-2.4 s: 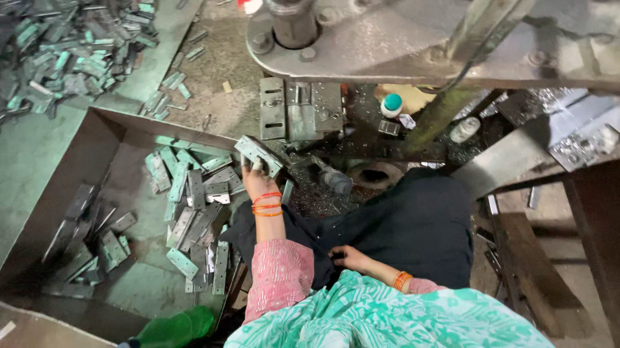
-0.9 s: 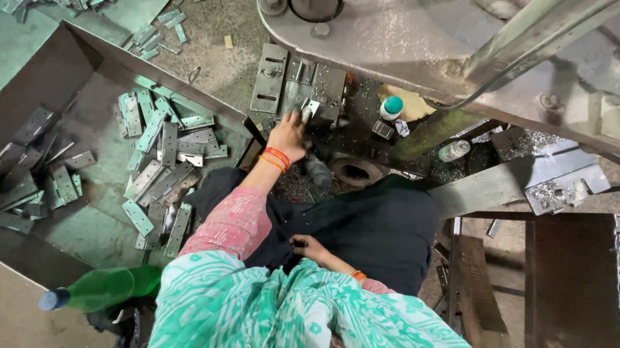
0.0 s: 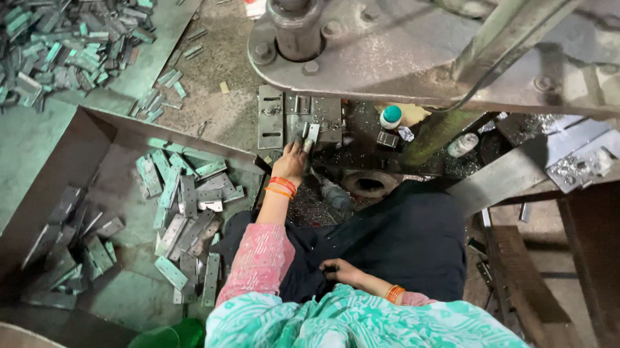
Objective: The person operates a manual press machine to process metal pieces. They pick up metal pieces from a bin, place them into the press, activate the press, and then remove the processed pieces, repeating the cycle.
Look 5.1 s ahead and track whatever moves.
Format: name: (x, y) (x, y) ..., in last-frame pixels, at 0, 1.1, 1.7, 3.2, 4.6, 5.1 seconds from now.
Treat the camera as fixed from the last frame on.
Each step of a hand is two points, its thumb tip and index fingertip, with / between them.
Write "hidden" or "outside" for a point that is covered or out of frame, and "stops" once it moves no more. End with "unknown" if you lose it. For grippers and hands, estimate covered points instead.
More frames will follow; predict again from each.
steel hinge: (307, 135) (304, 128) (305, 123) (308, 122) (302, 135) (303, 124)
press lever handle: (334, 194) (334, 194) (334, 194) (334, 194) (334, 194) (323, 185)
left hand: (303, 155)/(310, 142) (301, 154)/(303, 149) (308, 141)/(302, 136) (317, 141)/(313, 134) (297, 156)/(295, 146) (301, 147)/(300, 139)
right hand: (319, 279)/(310, 272) (320, 278)/(310, 272) (323, 271)/(313, 264) (326, 267)/(317, 258) (319, 215)/(315, 194) (320, 190)/(320, 174)

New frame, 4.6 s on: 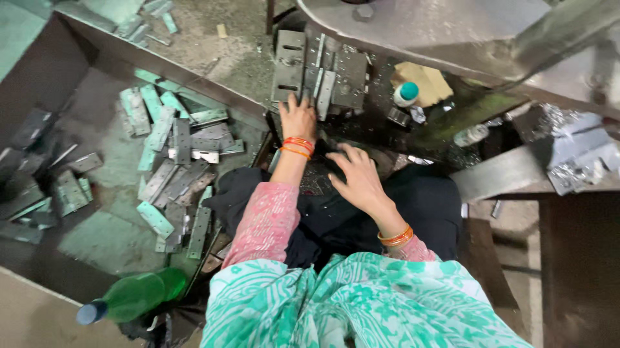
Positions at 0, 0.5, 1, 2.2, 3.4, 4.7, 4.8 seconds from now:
steel hinge: (319, 93) (322, 81) (321, 75) (321, 82) (319, 57) (328, 53) (328, 58)
press lever handle: (334, 160) (336, 150) (333, 136) (335, 178) (333, 138) (343, 168) (343, 166)
left hand: (310, 115)/(309, 104) (315, 106)/(314, 97) (318, 99)/(316, 92) (312, 107)/(312, 97) (315, 78)/(314, 67) (323, 82)/(324, 68) (322, 81)/(324, 60)
right hand: (332, 178)/(331, 156) (335, 153)/(336, 137) (330, 141)/(337, 125) (327, 188)/(340, 157) (332, 149)/(338, 133) (333, 182)/(334, 165) (337, 182)/(336, 164)

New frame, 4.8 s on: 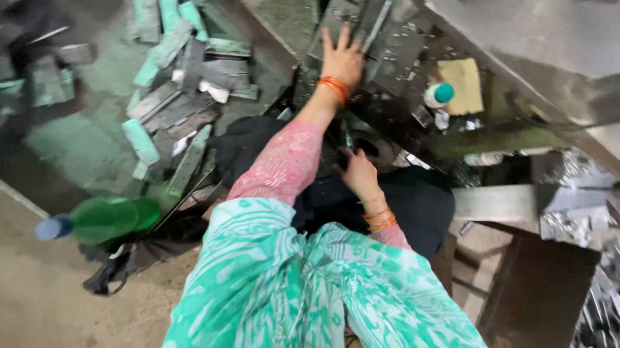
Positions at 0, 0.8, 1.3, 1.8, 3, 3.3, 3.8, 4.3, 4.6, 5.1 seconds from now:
steel hinge: (375, 33) (370, 27) (352, 50) (345, 61) (350, 57) (346, 54) (350, 54) (351, 57) (353, 53) (354, 42)
press lever handle: (349, 153) (341, 158) (334, 136) (334, 132) (339, 118) (339, 118) (339, 144) (340, 135) (335, 158) (342, 135)
left hand: (360, 56)/(370, 33) (361, 45)/(367, 22) (335, 89)/(341, 65) (333, 86)/(333, 77) (331, 92)/(334, 63) (332, 81)/(343, 63) (332, 80)/(337, 67) (336, 86)/(334, 78) (337, 82)/(342, 63) (341, 66)/(340, 58)
right hand: (337, 167)/(342, 148) (330, 170)/(336, 152) (332, 151)/(339, 139) (328, 152)/(335, 141) (350, 91)/(346, 80) (342, 115)/(347, 97) (334, 158)/(341, 141) (334, 154)/(341, 139) (325, 176)/(330, 153) (336, 154)/(341, 137)

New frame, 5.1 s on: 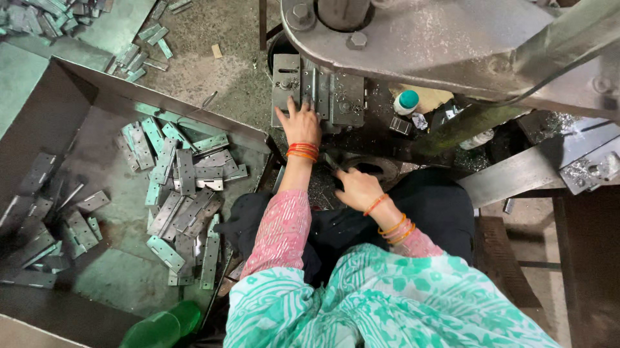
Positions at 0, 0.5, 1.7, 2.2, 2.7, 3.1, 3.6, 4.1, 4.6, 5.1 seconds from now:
steel hinge: (315, 94) (315, 84) (315, 77) (317, 75) (321, 88) (320, 87) (322, 86) (322, 90) (322, 89) (323, 78)
press lever handle: (339, 174) (346, 179) (341, 157) (343, 156) (343, 161) (343, 161) (344, 167) (347, 174) (348, 184) (347, 191)
left hand: (312, 117)/(309, 111) (315, 114)/(314, 112) (317, 99)/(314, 95) (318, 97)/(317, 95) (318, 109)/(317, 101) (317, 109)/(315, 101) (320, 106)/(317, 104) (323, 118)/(317, 115) (321, 113)/(317, 111) (321, 104)/(319, 95)
right hand: (340, 194)/(338, 176) (344, 196)/(341, 175) (334, 166)/(336, 145) (336, 165)/(337, 147) (338, 170)/(347, 151) (336, 173)/(344, 151) (338, 179)/(343, 157) (346, 192)/(347, 172) (351, 206)/(345, 185) (343, 210)/(339, 189)

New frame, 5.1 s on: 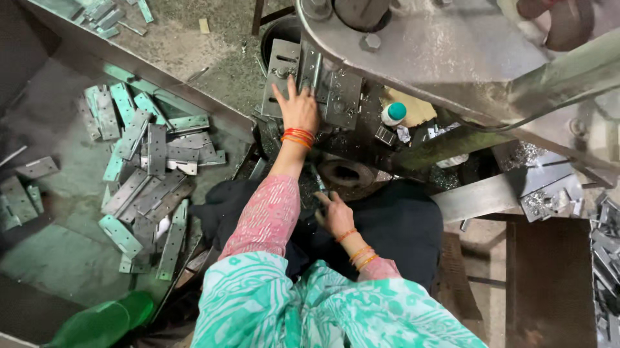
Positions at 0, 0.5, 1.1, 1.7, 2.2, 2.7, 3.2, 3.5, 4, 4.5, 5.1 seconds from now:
steel hinge: (316, 77) (314, 77) (314, 74) (313, 79) (310, 80) (306, 90) (304, 87) (304, 87) (307, 86) (310, 80) (307, 84)
press lever handle: (324, 194) (324, 177) (326, 191) (325, 176) (324, 177) (319, 178) (318, 175) (318, 177) (321, 182) (322, 182) (321, 192)
left hand: (310, 103)/(309, 94) (309, 101)/(306, 80) (315, 102)/(307, 91) (311, 94)/(308, 76) (312, 102)/(305, 94) (311, 104)/(305, 86) (301, 105)/(298, 91) (303, 104)/(299, 90) (308, 105)/(301, 89) (302, 103)/(302, 86) (310, 98)/(305, 79)
right hand: (317, 213)/(316, 192) (324, 193)/(324, 176) (324, 209)/(321, 188) (323, 196)/(325, 181) (322, 197)/(325, 184) (318, 200)/(320, 187) (315, 198)/(318, 187) (315, 199)/(318, 187) (317, 204)/(321, 189) (318, 203)/(321, 189) (313, 210)/(314, 192)

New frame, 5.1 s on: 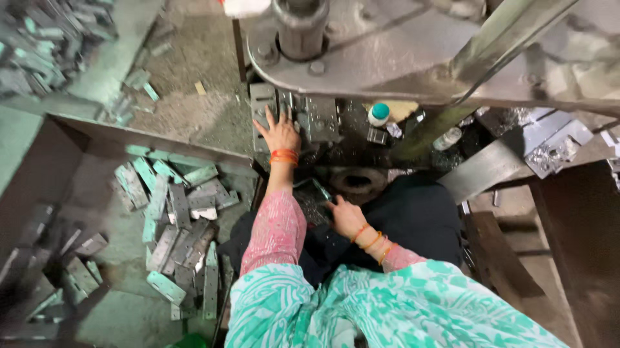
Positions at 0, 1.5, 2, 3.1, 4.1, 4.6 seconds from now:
press lever handle: (329, 200) (328, 192) (327, 191) (332, 205) (319, 182) (318, 184)
left hand: (296, 120)/(288, 106) (297, 123)/(292, 109) (297, 121)/(292, 107) (290, 121)/(287, 110) (213, 238)/(196, 228) (205, 251)/(195, 235)
right hand: (326, 219)/(323, 202) (330, 211)/(326, 197) (333, 211)/(327, 196) (331, 224)/(323, 206) (317, 202)/(319, 192) (316, 204)/(318, 194)

